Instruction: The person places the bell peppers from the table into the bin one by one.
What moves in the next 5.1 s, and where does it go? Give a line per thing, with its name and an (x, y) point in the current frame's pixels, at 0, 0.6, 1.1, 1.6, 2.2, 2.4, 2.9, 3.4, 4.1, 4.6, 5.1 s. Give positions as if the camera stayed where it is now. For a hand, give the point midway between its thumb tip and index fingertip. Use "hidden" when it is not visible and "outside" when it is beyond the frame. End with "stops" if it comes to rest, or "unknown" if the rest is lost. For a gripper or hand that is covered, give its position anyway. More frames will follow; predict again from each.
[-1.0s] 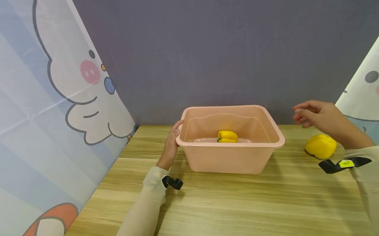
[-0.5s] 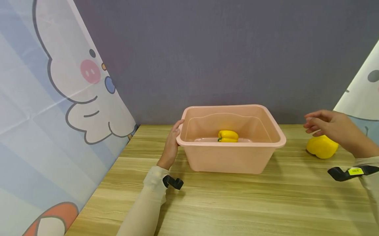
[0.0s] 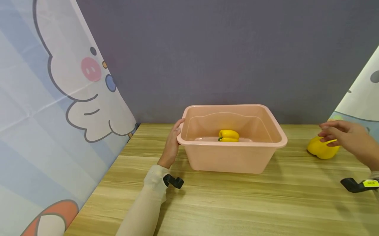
right hand: (326, 128) (335, 136) (344, 138) (349, 140) (348, 140) (345, 141) (340, 144) (339, 143) (337, 145) (339, 147) (340, 146)

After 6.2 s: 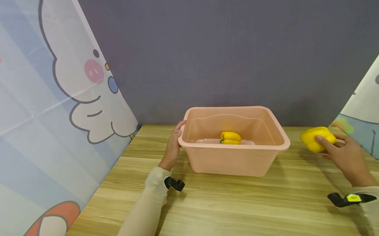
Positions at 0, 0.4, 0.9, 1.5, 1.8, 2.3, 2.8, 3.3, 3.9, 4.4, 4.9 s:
yellow bell pepper: (318, 139) (314, 136) (312, 132) (308, 128) (309, 126) (308, 125) (306, 124) (302, 125) (299, 125) (298, 125) (296, 124)
right hand: (333, 138) (327, 134) (326, 130) (323, 126) (324, 124) (324, 122) (322, 121) (317, 122) (312, 124) stops

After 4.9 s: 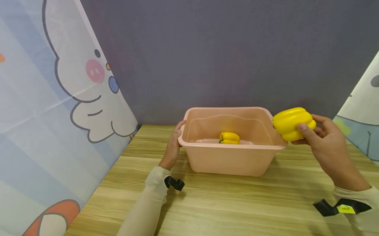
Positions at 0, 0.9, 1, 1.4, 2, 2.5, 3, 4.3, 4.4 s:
yellow bell pepper: (294, 124) (287, 115) (286, 114) (282, 112) (274, 110) (265, 110) (261, 110) (243, 115) (242, 116)
right hand: (307, 122) (301, 112) (299, 110) (296, 107) (285, 103) (275, 104) (269, 103) (244, 107) (243, 108)

